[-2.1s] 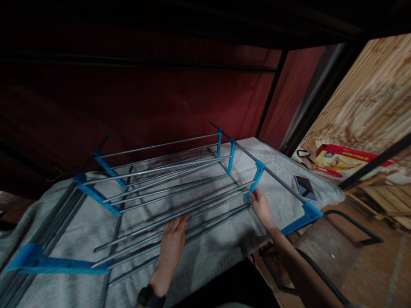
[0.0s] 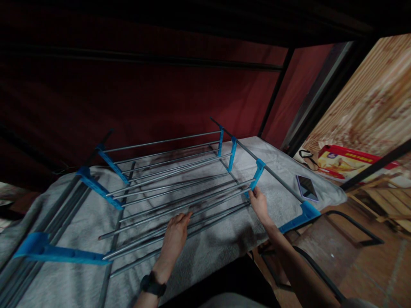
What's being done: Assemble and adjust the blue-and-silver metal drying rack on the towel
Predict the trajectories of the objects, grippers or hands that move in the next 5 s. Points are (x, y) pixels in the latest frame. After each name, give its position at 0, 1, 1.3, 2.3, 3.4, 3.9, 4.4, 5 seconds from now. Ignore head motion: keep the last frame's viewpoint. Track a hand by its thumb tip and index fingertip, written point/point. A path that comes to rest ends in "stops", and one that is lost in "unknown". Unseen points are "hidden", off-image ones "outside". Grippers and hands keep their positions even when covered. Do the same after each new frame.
loose silver metal rod: (189, 234) (189, 234) (192, 239) (201, 246) (193, 250) stops
left hand: (185, 222)/(193, 213) (187, 225)/(195, 214) (185, 226)/(193, 215) (180, 227)/(186, 223) (200, 229)/(207, 219) (199, 221)/(206, 214) stops
right hand: (250, 190)/(249, 193) (250, 195)/(251, 192) (246, 208)/(248, 198) (219, 225)/(213, 216) (252, 204)/(250, 196) (251, 204)/(246, 199) (250, 204)/(246, 200) (230, 234)/(228, 228)

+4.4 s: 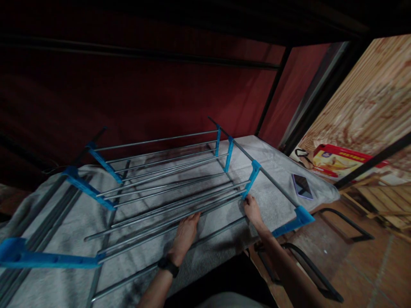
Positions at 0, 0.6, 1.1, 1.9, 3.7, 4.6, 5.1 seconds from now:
blue-and-silver drying rack: (181, 195) (180, 194) (180, 194) (181, 194) (176, 199) (174, 204) (174, 204)
loose silver metal rod: (189, 247) (189, 247) (189, 247) (189, 247) (189, 247) (147, 271) (82, 289)
left hand: (195, 221)/(201, 213) (195, 222)/(201, 214) (195, 221)/(200, 214) (195, 222)/(201, 213) (180, 241)/(184, 228) (118, 294)/(136, 269) (102, 307)/(92, 302)
right hand: (246, 203)/(242, 199) (227, 233)/(225, 227) (220, 239)/(216, 237) (245, 203)/(242, 194) (243, 212)/(246, 198) (214, 255)/(209, 249) outside

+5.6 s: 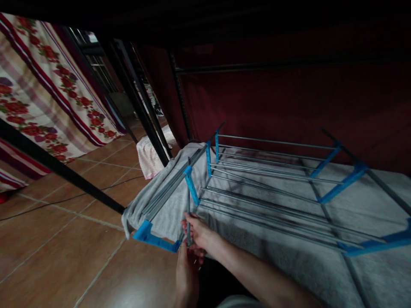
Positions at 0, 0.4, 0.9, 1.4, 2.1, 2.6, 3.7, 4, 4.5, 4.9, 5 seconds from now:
blue-and-silver drying rack: (260, 196) (260, 196) (260, 196) (264, 195) (265, 193) (264, 193) (266, 195) (267, 193) (269, 194) (267, 196) (265, 195)
loose silver metal rod: (189, 198) (183, 190) (179, 197) (186, 203) stops
left hand: (186, 240)/(194, 244) (184, 225)/(181, 225) (191, 205)/(186, 202) (200, 205)/(197, 198) (198, 193)/(194, 186) (198, 188)/(197, 185) (200, 190)/(197, 185) stops
right hand: (185, 213)/(186, 218) (183, 211)/(183, 220) (222, 245)/(218, 245) (288, 236)/(278, 227) (248, 204)/(241, 200) (241, 203)/(239, 204) (236, 203)/(235, 203) (236, 201)/(235, 202) (239, 205)/(234, 196) (275, 233)/(263, 222) (279, 235)/(266, 224)

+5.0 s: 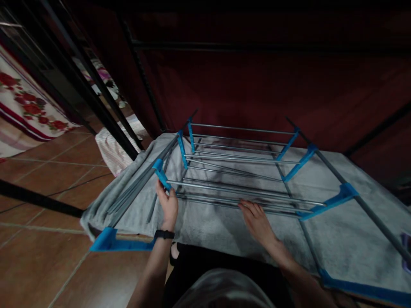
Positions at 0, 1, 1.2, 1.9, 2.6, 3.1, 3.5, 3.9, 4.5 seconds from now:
right hand: (247, 215)/(237, 207) (228, 202)/(225, 199) (228, 202)/(225, 199) (227, 201)/(225, 199) (223, 207)/(219, 203) stops

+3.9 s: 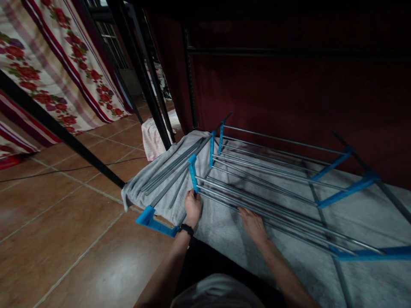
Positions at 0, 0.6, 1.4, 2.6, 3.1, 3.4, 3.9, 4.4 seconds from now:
left hand: (197, 196)/(199, 194) (198, 196)/(199, 193) (198, 195)/(199, 193) (230, 209)/(231, 202) (229, 207)/(232, 204) (229, 207)/(232, 203) (233, 221)/(244, 216) (217, 185)/(221, 177)
right hand: (241, 215)/(237, 209) (242, 215)/(236, 209) (241, 214)/(236, 209) (340, 267)/(346, 255) (340, 261)/(336, 248) (337, 257)/(333, 249) (334, 256)/(338, 250) (327, 259)/(323, 254)

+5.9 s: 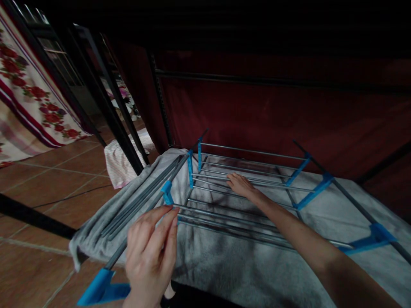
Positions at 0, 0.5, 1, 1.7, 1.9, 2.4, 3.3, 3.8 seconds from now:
left hand: (175, 225)/(181, 213) (145, 189)/(147, 178) (180, 182)/(177, 168) (181, 182)/(182, 172) (180, 182)/(181, 172) stops
right hand: (228, 182)/(227, 181) (203, 179)/(199, 176) (197, 175)/(194, 173) (196, 172)/(195, 170) stops

